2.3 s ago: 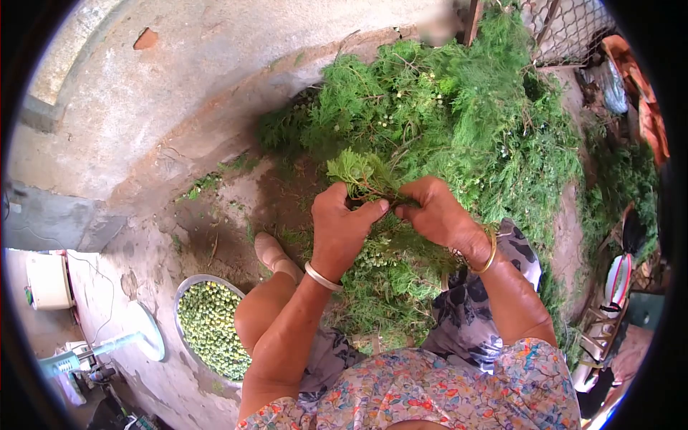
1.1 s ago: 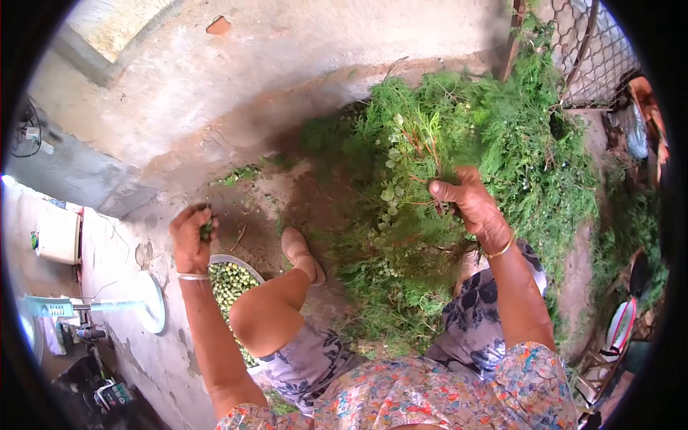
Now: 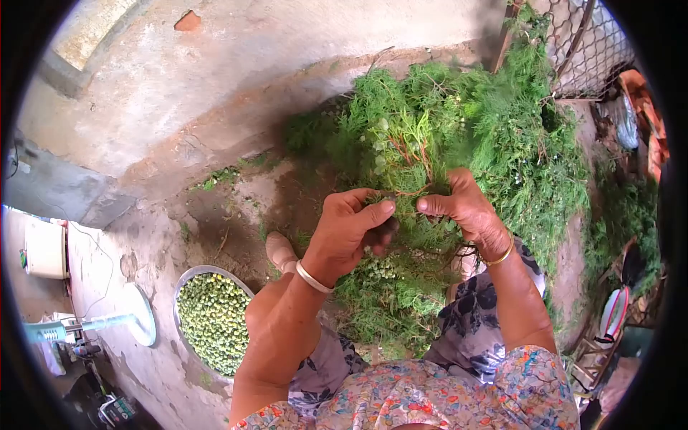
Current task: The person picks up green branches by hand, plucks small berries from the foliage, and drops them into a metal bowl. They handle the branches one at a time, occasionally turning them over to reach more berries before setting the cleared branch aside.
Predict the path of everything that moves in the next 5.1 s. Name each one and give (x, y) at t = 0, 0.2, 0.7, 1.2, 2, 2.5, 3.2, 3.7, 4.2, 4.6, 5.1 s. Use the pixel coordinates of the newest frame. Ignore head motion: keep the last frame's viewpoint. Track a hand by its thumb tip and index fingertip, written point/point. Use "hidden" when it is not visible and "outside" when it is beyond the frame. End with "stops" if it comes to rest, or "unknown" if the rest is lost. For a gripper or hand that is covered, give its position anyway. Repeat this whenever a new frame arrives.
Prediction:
green cypress branch with berries: (415, 183) (416, 186) (422, 195) (418, 195) (416, 207) (408, 213) (405, 217) (401, 221) (410, 218) (403, 223) (400, 223)
handful of small green berries: hidden hidden hidden hidden hidden hidden (329, 210) (324, 207) (320, 204) (330, 202) (305, 202)
left hand: (391, 204)/(393, 202) (376, 200)/(377, 191) (377, 203)/(379, 209) (396, 213)/(394, 201) (351, 192)/(356, 196) (379, 206)/(377, 206) (323, 179)/(334, 186) (370, 195)/(364, 193) (304, 182)/(317, 182) (358, 193)/(354, 188) (350, 201)/(348, 191)
right hand: (416, 204)/(417, 197) (419, 207)/(421, 199) (428, 209)/(436, 205) (421, 214)/(427, 212) (430, 218)/(435, 210) (422, 233)/(426, 215) (424, 236)/(431, 227) (414, 240)/(416, 233) (426, 239)/(433, 235) (422, 243)/(431, 238) (417, 244)/(422, 233)

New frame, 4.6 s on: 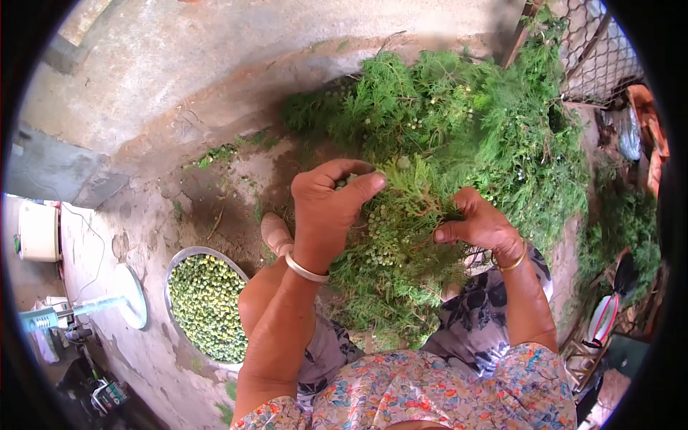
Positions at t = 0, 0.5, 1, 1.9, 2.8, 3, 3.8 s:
handful of small green berries: (342, 184) (315, 183) (287, 183) hidden hidden hidden hidden
left hand: (374, 177)/(369, 171) (363, 185)/(361, 174) (281, 152)/(290, 165) (349, 169)/(351, 166) (393, 193)/(396, 179) (391, 195)/(397, 183) (396, 193)/(401, 195)
right hand: (433, 233)/(442, 229) (428, 234)/(433, 223) (444, 232)/(454, 211) (435, 237)/(444, 214) (435, 249)/(437, 236) (433, 252)/(433, 240) (428, 254)/(425, 237)

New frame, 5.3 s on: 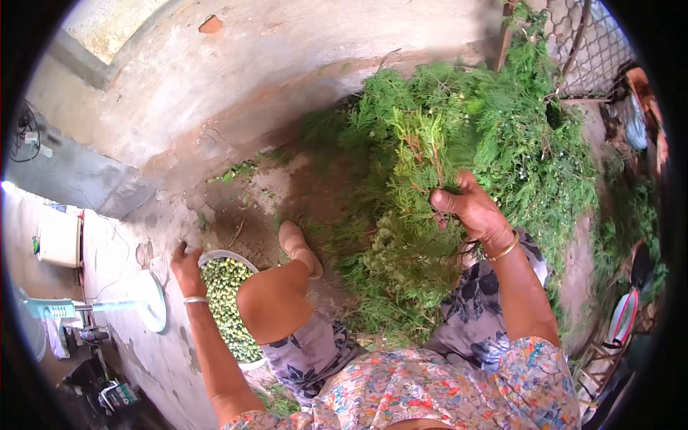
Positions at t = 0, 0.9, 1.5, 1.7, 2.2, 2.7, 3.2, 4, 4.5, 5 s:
green cypress branch with berries: (423, 188) (461, 197) (454, 199) (451, 206) (437, 208) (446, 204) stops
left hand: (198, 248)/(186, 241) (199, 303)/(182, 301) (318, 167)/(321, 164) (398, 165)/(392, 157) (373, 169)/(373, 170) (375, 164)/(374, 169) (392, 172)/(392, 174) (386, 163)/(394, 158) (378, 161)/(376, 158) (394, 178)/(395, 173)
right hand: (430, 192)/(450, 183) (473, 177)/(425, 199) (449, 179)/(411, 211) (438, 181)/(402, 206) (429, 182)/(393, 215) (458, 187)/(413, 218) (443, 191)/(408, 227) (474, 212)/(420, 236) (458, 195)/(413, 231) (466, 204)/(417, 233)

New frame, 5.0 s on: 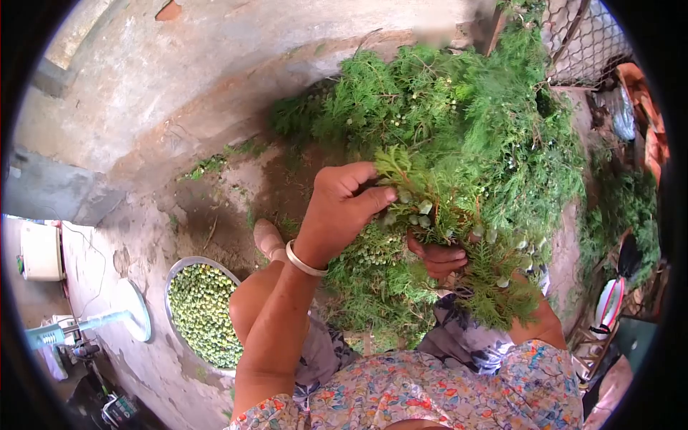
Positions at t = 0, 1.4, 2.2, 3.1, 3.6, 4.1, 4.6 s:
green cypress branch with berries: (453, 225) (455, 228) (452, 238) (457, 234) (460, 253) (429, 349) (448, 333)
handful of small green berries: hidden (391, 190) hidden (361, 207) hidden hidden hidden
left hand: (386, 189)/(387, 181) (403, 194)/(400, 180) (420, 220)/(415, 208) (360, 189)/(369, 190) (448, 233)/(444, 229) (422, 335)/(427, 316) (394, 319)/(401, 308)
right hand: (472, 220)/(415, 254) (456, 208)/(414, 222) (452, 210)/(425, 230) (452, 195)/(433, 207) (456, 219)/(428, 208) (446, 318)/(433, 315) (455, 338)/(434, 335)

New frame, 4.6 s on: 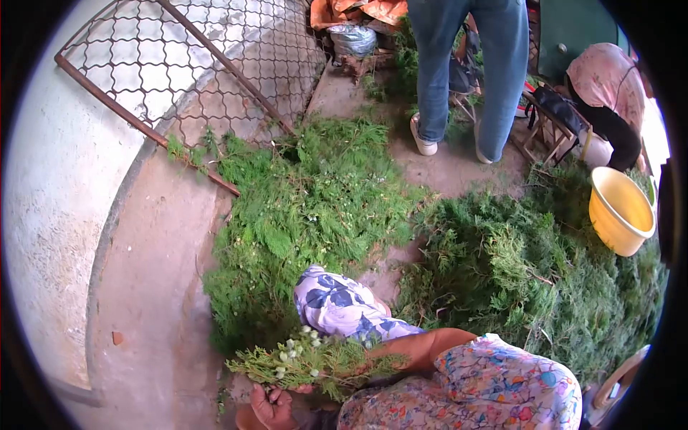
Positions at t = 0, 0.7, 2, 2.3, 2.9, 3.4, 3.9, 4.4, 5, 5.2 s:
green cypress branch with berries: (310, 363) (317, 357) (312, 341) (295, 349) (287, 363) stops
handful of small green berries: hidden (281, 389) (292, 382) (279, 401) (277, 400) (276, 399) hidden hidden (283, 404) (279, 421)
left hand: (252, 383)/(259, 376) (265, 380)/(273, 382) (283, 368)/(281, 368) (271, 392)/(274, 392) (274, 386)/(276, 386) (261, 392)/(264, 391) (260, 397)/(260, 393) (277, 381)/(270, 380) (267, 393)/(273, 390) (279, 381)/(279, 380)
right hand: (295, 365)/(287, 373) (329, 315)/(327, 318) (308, 359)/(306, 347) (303, 366)/(307, 354) (302, 372)/(297, 360) (307, 378)/(293, 367) (307, 374)/(293, 366) stops

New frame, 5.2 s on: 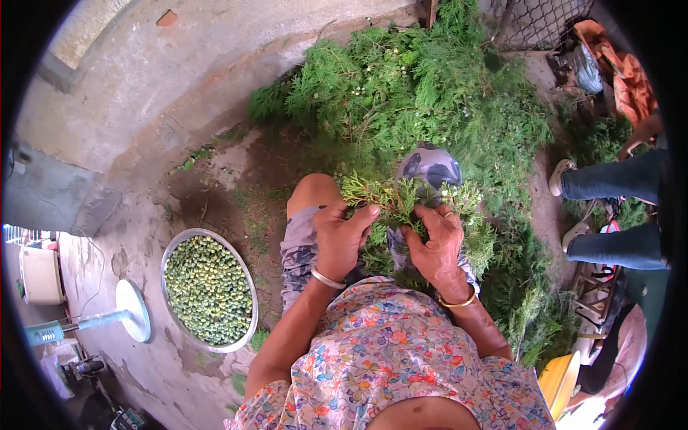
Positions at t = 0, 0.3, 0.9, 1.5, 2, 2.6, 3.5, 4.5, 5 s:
green cypress branch with berries: (406, 204) (409, 206) (402, 193) (401, 197) (417, 206) (424, 206) (423, 212) (425, 206) (425, 207)
handful of small green berries: (304, 252) (254, 264) (194, 278) hidden hidden hidden hidden hidden hidden
left hand: (374, 211)/(371, 209) (365, 207)/(359, 213) (183, 270)/(187, 267) (169, 319)/(169, 321) (194, 277)/(186, 274) (402, 217)/(407, 209) (417, 221)/(412, 211) (407, 233)/(395, 241) (397, 214)/(401, 220)
right hand: (409, 228)/(418, 209) (412, 229)/(418, 212) (421, 225)/(426, 204) (416, 226)/(425, 208) (418, 221)/(428, 211) (429, 219)/(432, 214) (428, 228)/(430, 221) (428, 219)/(435, 215) (423, 222)/(435, 217)

